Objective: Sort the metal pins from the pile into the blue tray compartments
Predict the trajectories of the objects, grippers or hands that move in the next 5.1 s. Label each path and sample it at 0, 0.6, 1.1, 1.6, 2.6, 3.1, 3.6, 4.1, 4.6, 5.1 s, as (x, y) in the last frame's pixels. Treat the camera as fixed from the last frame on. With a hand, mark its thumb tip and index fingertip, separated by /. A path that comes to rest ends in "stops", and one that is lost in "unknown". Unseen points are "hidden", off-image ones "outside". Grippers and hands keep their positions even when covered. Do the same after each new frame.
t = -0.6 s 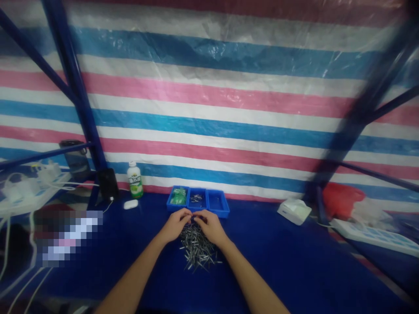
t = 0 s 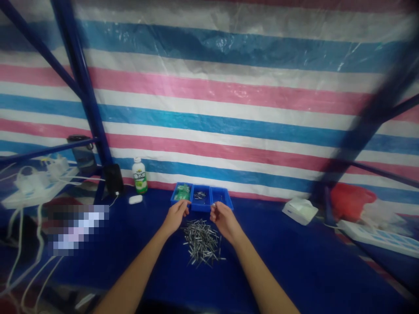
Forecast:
silver metal pin: hidden hidden hidden hidden hidden (200, 215) (197, 213) (209, 209) hidden hidden
left hand: (187, 201)/(191, 204) (189, 215)/(191, 215) (192, 220)/(195, 221) (195, 220)/(195, 222) (195, 217)/(196, 222) (198, 214)/(198, 221) (199, 214)/(198, 222) (194, 208)/(194, 217) (193, 211)/(190, 219) (194, 213)/(192, 220)
right hand: (215, 203)/(214, 207) (207, 214)/(203, 213) (206, 221)/(203, 221) (205, 222)/(203, 223) (206, 223)/(203, 225) (206, 214)/(202, 216) (201, 219)/(193, 213) (215, 202)/(215, 208) (206, 211)/(205, 211) (205, 219)/(203, 221)

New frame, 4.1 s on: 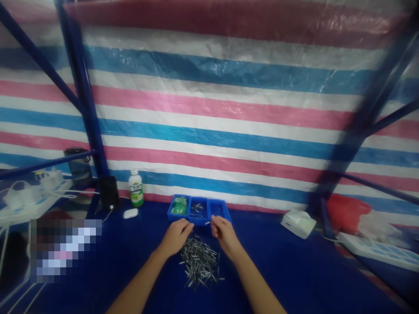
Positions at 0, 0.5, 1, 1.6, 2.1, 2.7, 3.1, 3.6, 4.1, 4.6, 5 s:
silver metal pin: hidden hidden hidden (197, 226) (209, 231) hidden hidden hidden hidden hidden hidden
silver metal pin: hidden hidden hidden hidden hidden hidden hidden (194, 230) (214, 220) hidden hidden
left hand: (192, 223)/(192, 232) (191, 226)/(188, 235) (192, 228)/(190, 236) (194, 224)/(194, 234) (189, 219)/(187, 234) (189, 229)/(190, 231) (189, 230)/(190, 232) (196, 231)/(194, 228) (191, 223)/(191, 226) (190, 232)/(193, 233) (177, 229)/(186, 229)
right hand: (213, 216)/(213, 223) (204, 225)/(203, 226) (203, 234)/(202, 236) (200, 229)/(198, 225) (212, 218)/(216, 229) (204, 234)/(198, 234) (203, 233)/(198, 232) (198, 235)/(192, 231) (216, 214)/(214, 220) (206, 227)/(203, 225) (201, 235)/(190, 237)

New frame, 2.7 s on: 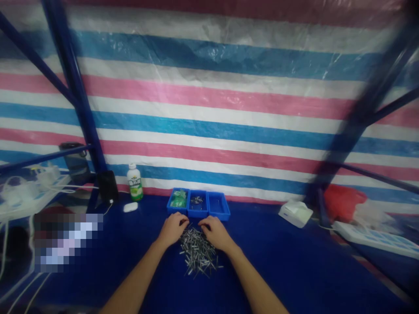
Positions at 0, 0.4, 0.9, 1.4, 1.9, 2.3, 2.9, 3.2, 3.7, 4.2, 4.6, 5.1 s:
silver metal pin: hidden hidden (193, 221) (213, 211) hidden hidden hidden hidden hidden hidden hidden hidden
silver metal pin: hidden hidden hidden hidden hidden hidden hidden hidden (193, 219) (194, 219) (209, 210) (205, 209)
left hand: (188, 221)/(189, 223) (188, 222)/(189, 224) (195, 222)/(193, 220) (189, 215)/(190, 218) (189, 223)/(192, 225) (177, 221)/(185, 221) (179, 223)/(187, 226) (182, 221)/(189, 223) (192, 220)/(191, 227) (192, 218)/(191, 224) stops
right hand: (203, 225)/(197, 226) (202, 224)/(197, 223) (197, 226)/(191, 222) (214, 206)/(212, 212) (204, 218)/(202, 217) (200, 226)/(189, 228) (195, 230)/(192, 230) (200, 224)/(197, 226) (200, 223)/(194, 217) (198, 222)/(191, 219) (212, 204)/(213, 213) (208, 207)/(206, 212)

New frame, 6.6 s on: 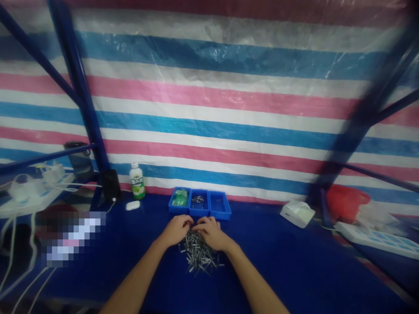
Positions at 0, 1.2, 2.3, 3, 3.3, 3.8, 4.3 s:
silver metal pin: hidden hidden (197, 219) (205, 216) (207, 215) hidden hidden
left hand: (187, 224)/(194, 225) (188, 224)/(194, 225) (195, 218)/(196, 225) (193, 214)/(193, 223) (191, 216)/(190, 223) (190, 218)/(189, 222) (189, 223)/(190, 224)
right hand: (200, 229)/(190, 229) (201, 238)/(193, 237) (199, 220)/(196, 216) (206, 208)/(208, 219) (208, 208)/(210, 219) (215, 205)/(214, 212) (196, 234)/(195, 232)

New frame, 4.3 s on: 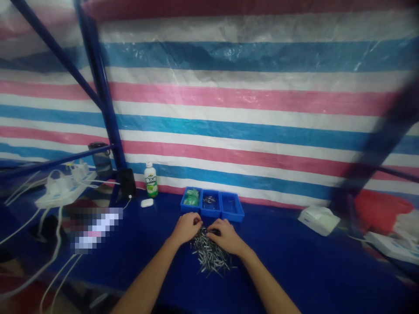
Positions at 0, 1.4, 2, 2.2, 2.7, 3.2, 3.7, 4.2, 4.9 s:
silver metal pin: hidden (210, 219) (209, 219) (210, 220) (210, 219) (224, 215) hidden hidden hidden
left hand: (201, 222)/(201, 223) (207, 224)/(210, 222) (209, 223)/(210, 224) (208, 224)/(209, 222) (209, 220)/(209, 226) (208, 219)/(209, 224) (202, 226)/(203, 225) (202, 226)/(206, 224) (211, 227)/(212, 226)
right hand: (208, 234)/(207, 232) (214, 218)/(210, 214) (209, 220)/(208, 215) (212, 219)/(211, 214) (211, 218)/(211, 216) (224, 208)/(224, 217) (213, 221)/(211, 218) (214, 227)/(208, 228) (212, 217)/(212, 220)

